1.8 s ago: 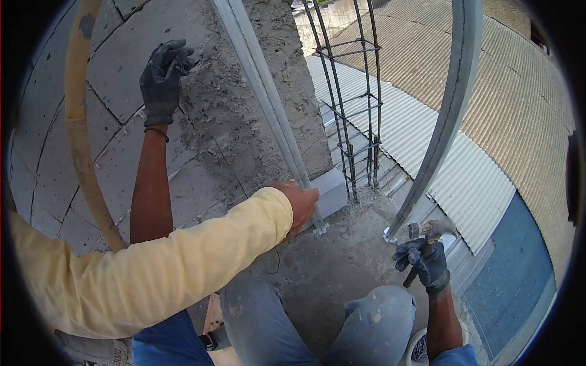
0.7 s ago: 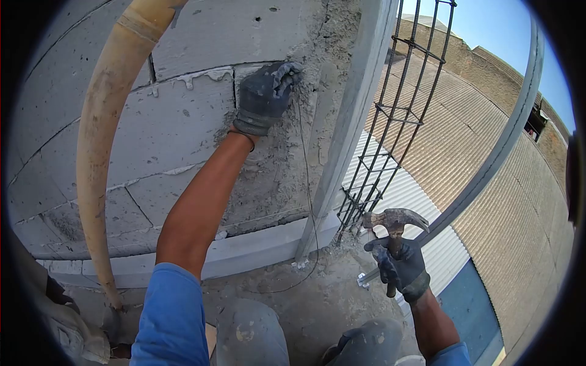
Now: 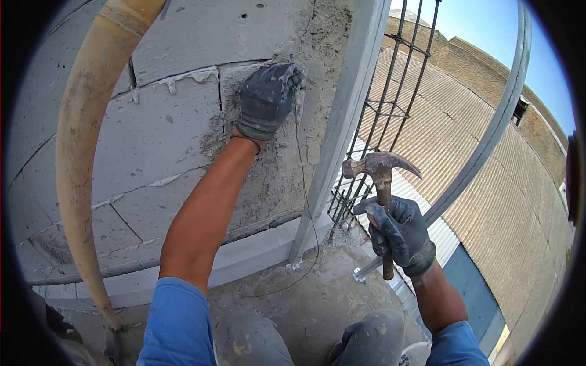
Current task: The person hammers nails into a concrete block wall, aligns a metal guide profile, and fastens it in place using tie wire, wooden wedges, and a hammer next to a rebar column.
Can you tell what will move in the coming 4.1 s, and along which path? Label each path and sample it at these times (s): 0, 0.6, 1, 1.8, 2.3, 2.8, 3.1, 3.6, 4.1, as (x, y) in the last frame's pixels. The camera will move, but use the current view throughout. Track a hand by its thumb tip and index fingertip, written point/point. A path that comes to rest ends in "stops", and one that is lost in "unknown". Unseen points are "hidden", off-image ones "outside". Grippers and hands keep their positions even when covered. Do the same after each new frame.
claw hammer: (384, 192) (337, 102) (315, 95) (326, 107) (314, 103) (333, 101) (317, 105) (318, 109) (372, 118)
long tie wire with nail: (305, 188) (312, 183) (312, 181) (308, 131) (307, 127) (308, 138) (307, 128) (303, 133) (308, 145)
right hand: (373, 204)/(362, 214) (328, 148)/(332, 144) (312, 143)/(318, 132) (303, 154)/(315, 143) (306, 149)/(317, 135) (308, 152)/(311, 147) (306, 151)/(313, 148) (299, 159)/(305, 156) (308, 160)/(307, 156)

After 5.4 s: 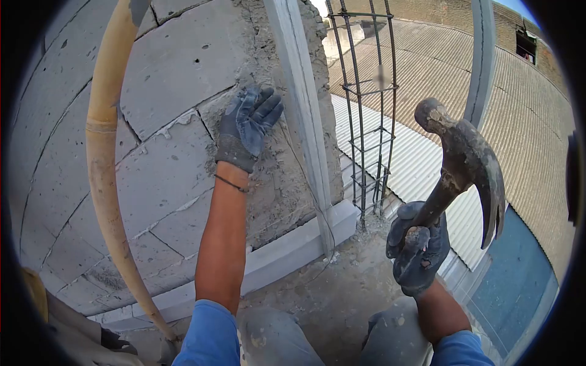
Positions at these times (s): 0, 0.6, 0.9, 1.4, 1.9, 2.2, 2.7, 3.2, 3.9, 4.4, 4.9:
claw hammer: (453, 178) (437, 166) (419, 162) (376, 177) (340, 143) (336, 136) (326, 148) (333, 165) (321, 174) (304, 178) (300, 177)
long tie wire with nail: (307, 178) (296, 188) (258, 204) (269, 185) (257, 182) (254, 185) (261, 192) (274, 203) (271, 202) (263, 201) (264, 201)
left hand: (246, 92)/(260, 87) (269, 102)/(272, 98) (225, 56)/(236, 50) (229, 28)/(235, 24) (237, 31)/(248, 28) (230, 37)/(241, 34) (228, 62)/(241, 58) (238, 108)/(247, 103) (244, 110)/(252, 102) (245, 109)/(252, 100) (239, 106)/(250, 99)
right hand: (417, 233)/(404, 214) (410, 217)/(401, 210) (399, 215)/(392, 205) (369, 222)/(363, 210) (338, 197)/(336, 192) (329, 190)/(328, 188) (322, 198)/(325, 194) (335, 206)/(336, 206) (324, 208)/(326, 206) (314, 212)/(312, 211) (306, 212)/(309, 209)

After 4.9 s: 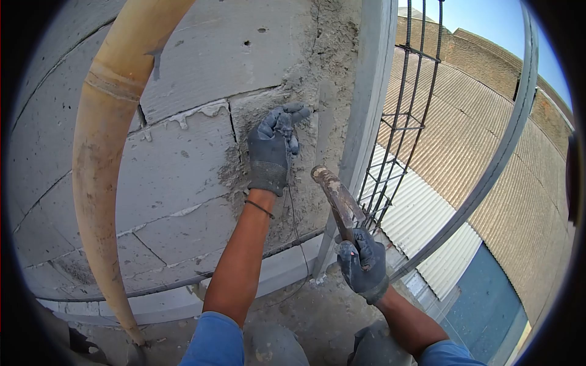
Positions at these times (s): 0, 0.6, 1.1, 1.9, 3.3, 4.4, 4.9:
claw hammer: (340, 206) (327, 156) (301, 148) (314, 150) (292, 148) (301, 140) (404, 309)
long tie wire with nail: (296, 227) (289, 231) (289, 237) (288, 244) (283, 261) (284, 262) (348, 211)
left hand: (287, 112)/(298, 107) (288, 116)/(294, 105) (288, 126)/(293, 107) (290, 127)/(290, 106) (279, 152)/(278, 142) (282, 157)/(285, 148) (312, 101)/(310, 97)
right hand: (344, 244)/(343, 240) (322, 202)/(324, 189) (316, 196)/(320, 181) (310, 197)/(317, 181) (288, 189)/(302, 173) (302, 180)/(307, 183) (407, 324)/(406, 328)

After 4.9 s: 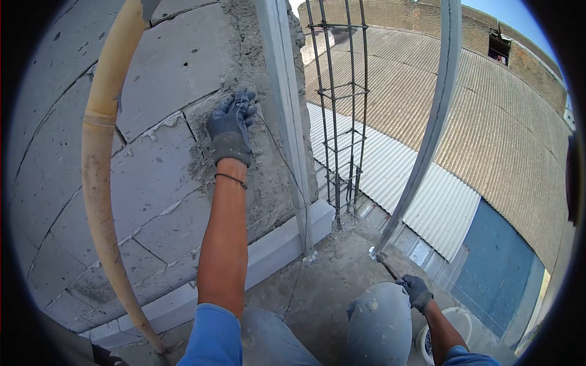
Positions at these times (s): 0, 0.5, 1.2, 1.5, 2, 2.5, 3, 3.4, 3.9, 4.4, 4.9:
long tie wire with nail: (295, 178) (277, 200) (303, 171) (303, 151) (290, 133) (299, 131) (302, 122) (314, 127) (358, 113) (373, 148) (394, 188)
left hand: (241, 95)/(243, 92) (279, 91)/(289, 91) (271, 54)/(278, 42) (264, 57)/(281, 54) (289, 56)/(287, 54) (288, 62)/(292, 62) (283, 83)/(289, 84) (270, 90)/(283, 88) (255, 118)/(255, 103) (275, 113)/(270, 90) (272, 120)/(271, 96)
right hand: (397, 285)/(398, 289) (379, 310)/(381, 309) (299, 82)/(305, 78) (296, 66)/(309, 47) (378, 59)/(371, 60) (333, 59)/(318, 61) (328, 59)/(326, 60) (336, 58)/(335, 59) (378, 32)/(384, 35) (383, 81)/(380, 89) (403, 110)/(389, 119)

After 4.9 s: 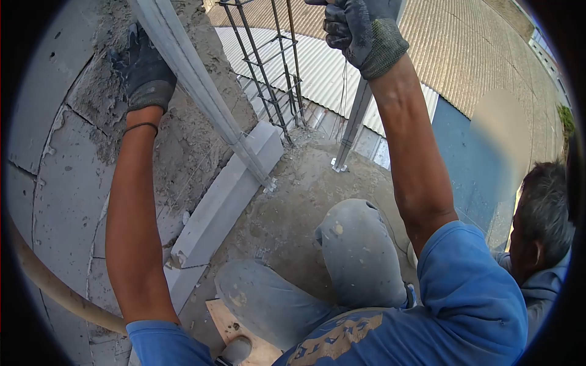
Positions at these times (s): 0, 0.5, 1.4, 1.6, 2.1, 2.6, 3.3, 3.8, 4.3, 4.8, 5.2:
long tie wire with nail: (343, 91) (282, 60) stops
short tie wire: hidden (397, 213) (397, 213) (397, 213) (397, 213) (397, 213) (387, 227) (311, 169) (239, 188) (208, 224) (230, 243)
small nail: hidden hidden hidden hidden hidden (432, 215) (362, 180) (261, 137) (173, 162) (157, 184) (168, 188)
left hand: (165, 55)/(157, 30) (173, 61)/(165, 42) (325, 196)/(335, 183) (318, 204)/(327, 194) (316, 208)/(324, 196) (327, 204)/(329, 195) (292, 157)/(297, 155) (266, 145)/(266, 131) (171, 173)/(178, 157) (147, 175)/(156, 174) (170, 181)/(181, 178)
right hand: outside/(319, 2) (421, 159)/(403, 161) (427, 261)/(427, 260) (429, 253)/(430, 255) (425, 244)/(426, 246) (433, 226)/(429, 227) (371, 209)/(375, 207) (297, 138)/(284, 147) (185, 164)/(196, 181) (189, 219)/(169, 187) (192, 207)/(155, 171)

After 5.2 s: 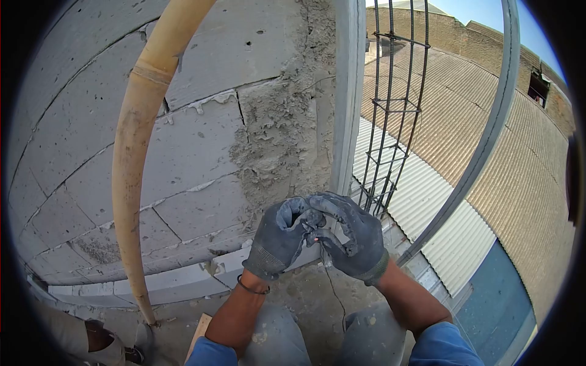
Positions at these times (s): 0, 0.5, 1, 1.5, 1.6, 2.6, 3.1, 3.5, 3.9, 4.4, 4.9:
short tie wire: (328, 273) (332, 259) (334, 243) (332, 251) (334, 251) hidden hidden (358, 293) (371, 284) (364, 269) (366, 265)
small nail: (309, 214) (319, 224) hidden hidden hidden hidden hidden hidden (355, 259) (356, 247) (356, 237)
left hand: (315, 211)/(320, 214) (329, 226)/(330, 225) (329, 228)/(328, 215) (324, 230)/(322, 221) (326, 232)/(325, 225) (349, 258)/(350, 254) (357, 261)/(349, 250) (367, 269)/(366, 271) (370, 269)/(366, 266) (361, 258)/(364, 250) (354, 240)/(352, 241)
right hand: (319, 237)/(319, 199) (339, 224)/(338, 210) (334, 211)/(334, 206) (345, 231)/(337, 217) (349, 237)/(339, 222) (374, 264)/(367, 243) (366, 246)/(368, 254) (379, 263)/(381, 258) (378, 268)/(382, 252) (373, 255)/(373, 254) (377, 245)/(371, 228)

